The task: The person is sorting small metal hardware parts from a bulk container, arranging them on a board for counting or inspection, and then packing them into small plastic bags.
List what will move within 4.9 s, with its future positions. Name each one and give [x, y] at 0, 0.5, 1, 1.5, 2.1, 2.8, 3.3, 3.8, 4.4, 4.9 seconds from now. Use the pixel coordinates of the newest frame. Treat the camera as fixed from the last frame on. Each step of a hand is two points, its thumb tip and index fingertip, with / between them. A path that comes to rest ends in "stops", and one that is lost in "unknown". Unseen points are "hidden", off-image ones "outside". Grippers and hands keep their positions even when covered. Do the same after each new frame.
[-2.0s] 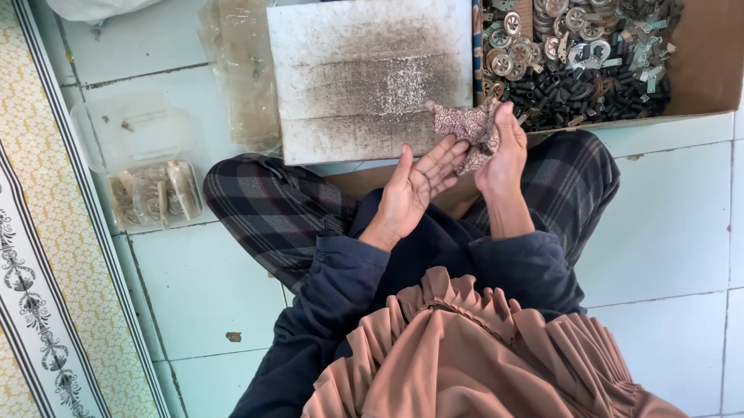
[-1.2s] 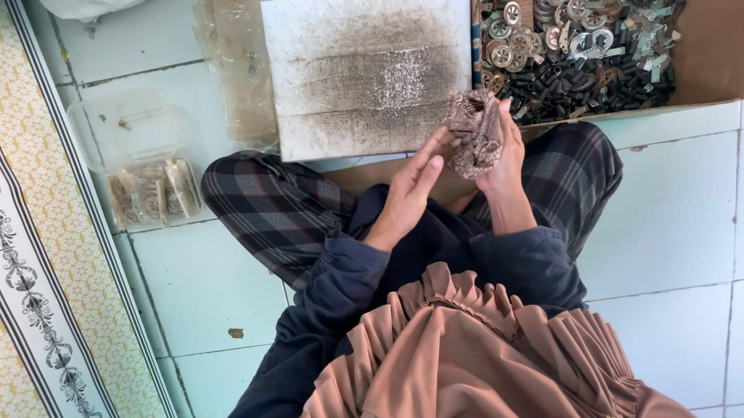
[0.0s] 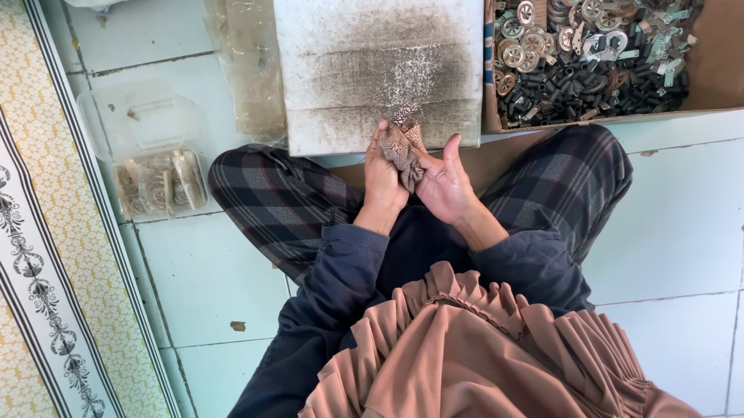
pinkish-brown patterned cloth: [402, 149] [439, 154] [410, 126] [414, 83] outside stops
round silver metal disc: hidden hidden hidden hidden hidden hidden hidden [391, 54] [411, 40] [376, 62]
left hand: [380, 124]/[392, 133] [434, 136]/[435, 135] [420, 122]/[405, 115] [414, 65]/[420, 70] outside [497, 71]/[496, 74] [522, 57]/[523, 55] [385, 56]/[388, 49] [395, 52]/[396, 33] [505, 81]/[504, 81]
right hand: [458, 138]/[390, 145] [434, 150]/[404, 151] [415, 145]/[409, 140] [441, 125]/[446, 130] [559, 80]/[553, 72] [511, 77]/[515, 75] [535, 62]/[534, 58] [400, 49]/[397, 41] [425, 37]/[430, 25] [521, 75]/[513, 69]

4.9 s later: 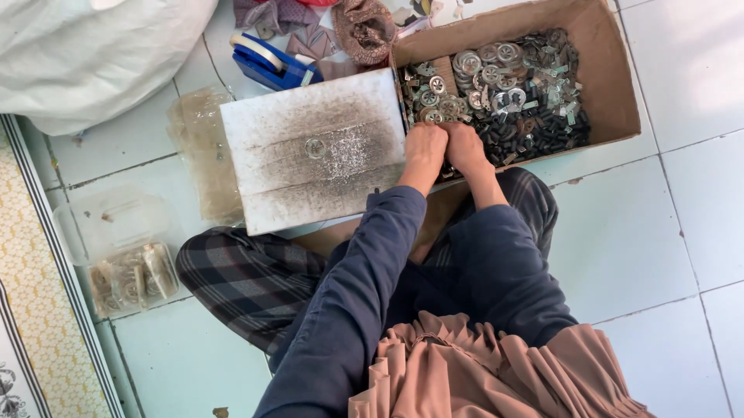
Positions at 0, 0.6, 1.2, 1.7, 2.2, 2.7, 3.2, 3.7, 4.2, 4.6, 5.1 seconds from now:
round silver metal disc: hidden hidden [433, 111] [334, 143] stops
round silver metal disc: hidden hidden hidden hidden hidden hidden hidden [442, 101] [355, 135] [352, 130] [354, 137]
left hand: [432, 142]/[431, 141] [435, 136]/[432, 138] [436, 117]/[439, 109] [313, 162]/[309, 153] [313, 166]/[310, 156] [389, 127]/[391, 116] [427, 128]/[425, 129] [439, 103]/[439, 99] [334, 145]/[332, 132] [341, 155]/[346, 144] [440, 121]/[444, 112]
right hand: [440, 137]/[433, 133] [438, 129]/[434, 128] [434, 118]/[436, 110] [336, 142]/[335, 135] [335, 139]/[335, 134] [403, 107]/[404, 99] [438, 122]/[437, 113] [448, 103]/[450, 97] [357, 132]/[356, 126] [353, 130]/[352, 123] [452, 112]/[449, 104]

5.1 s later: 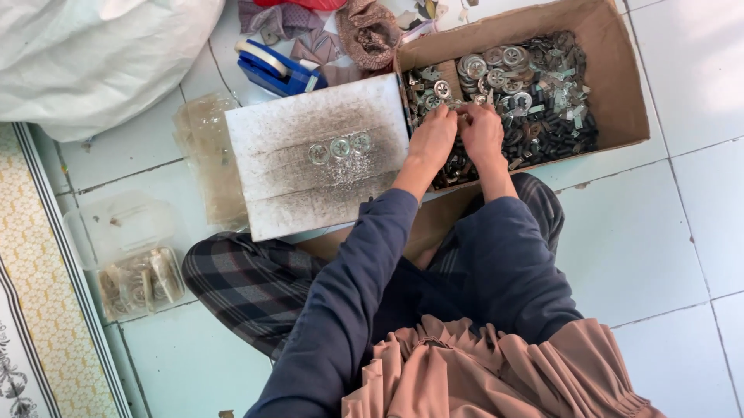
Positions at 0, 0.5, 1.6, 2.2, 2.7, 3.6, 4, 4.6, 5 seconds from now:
round silver metal disc: hidden hidden hidden hidden hidden [317, 158] [303, 165] stops
left hand: [448, 127]/[453, 118] [432, 131]/[431, 125] [369, 157]/[356, 140] [431, 131]/[436, 124] [441, 147]/[440, 146] [300, 179]/[304, 164] [300, 190]/[300, 176] [394, 145]/[406, 133] [448, 146]/[452, 133]
right hand: [461, 118]/[458, 110] [448, 129]/[446, 119] [387, 137]/[384, 132] [445, 113]/[449, 107] [456, 135]/[455, 121] [320, 160]/[319, 148] [306, 162]/[306, 153] [451, 112]/[455, 107] [462, 128]/[466, 109]

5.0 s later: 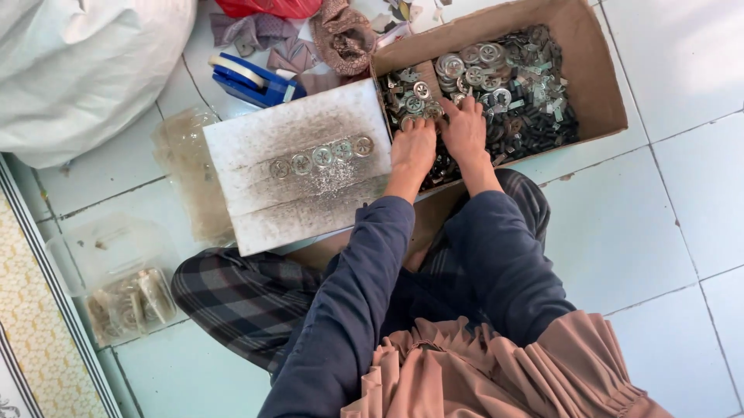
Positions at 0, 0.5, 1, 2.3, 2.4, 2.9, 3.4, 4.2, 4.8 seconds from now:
round silver metal disc: hidden hidden [379, 135] [283, 193] stops
round copper-colored metal disc: hidden hidden hidden hidden hidden hidden [334, 169] [298, 188] [306, 185]
left hand: [427, 140]/[430, 127] [425, 135]/[426, 117] [378, 145]/[375, 127] [426, 136]/[430, 121] [420, 145]/[419, 130] [420, 134]/[422, 119] [309, 191]/[311, 176] [281, 202]/[279, 194] [416, 138]/[415, 126]
right hand: [438, 121]/[441, 102] [434, 130]/[434, 118] [382, 138]/[381, 127] [435, 118]/[440, 110] [430, 128]/[435, 118] [432, 127]/[430, 122] [336, 172]/[339, 162] [302, 185]/[301, 175] [435, 115]/[434, 108]

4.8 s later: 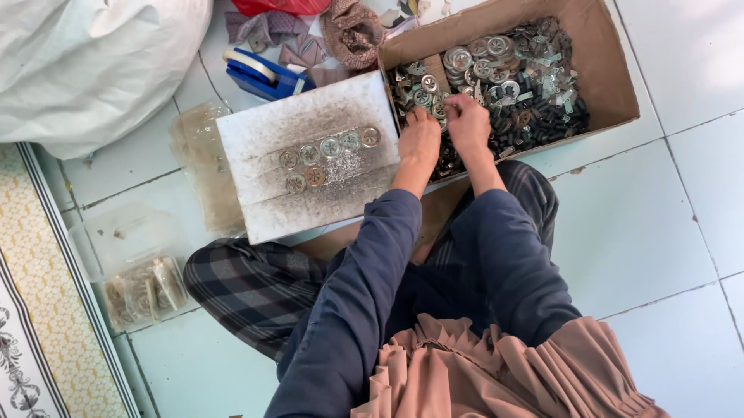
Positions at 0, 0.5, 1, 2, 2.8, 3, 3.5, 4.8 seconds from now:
round silver metal disc: hidden hidden hidden [384, 150] [347, 169] [338, 174] stops
left hand: [427, 131]/[426, 120] [426, 117]/[423, 114] [438, 115]/[439, 119] [370, 156]/[372, 151] [341, 170]/[343, 157] [412, 141]/[420, 127] [432, 133]/[428, 129] [372, 151]/[372, 136]
right hand: [447, 108]/[445, 101] [433, 125]/[433, 111] [444, 117]/[440, 104] [411, 120]/[405, 112] [360, 142]/[357, 137] [429, 108]/[428, 100] [434, 128]/[428, 119] [386, 137]/[383, 130]

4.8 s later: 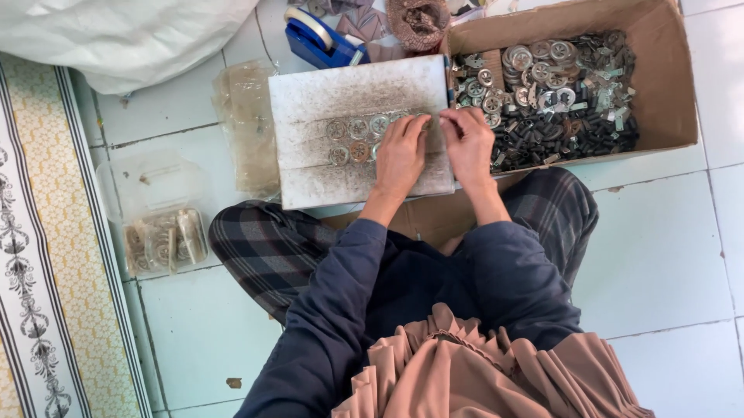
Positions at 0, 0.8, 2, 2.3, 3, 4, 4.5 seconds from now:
round copper-colored metal disc: hidden hidden [436, 138] [416, 149] stops
small clear plastic bag: hidden hidden hidden hidden [235, 146] [234, 141] [210, 147]
left hand: [424, 133]/[428, 118] [471, 122]/[470, 113] [399, 153]/[411, 139] [399, 168]/[404, 160] [234, 180]/[229, 171] [224, 180]/[226, 163] [268, 189]/[268, 173]
right hand: [442, 121]/[441, 113] [480, 124]/[480, 113] [445, 135]/[445, 125] [422, 144]/[425, 137] [253, 184]/[245, 182] [257, 180]/[251, 177] [231, 140]/[221, 138]

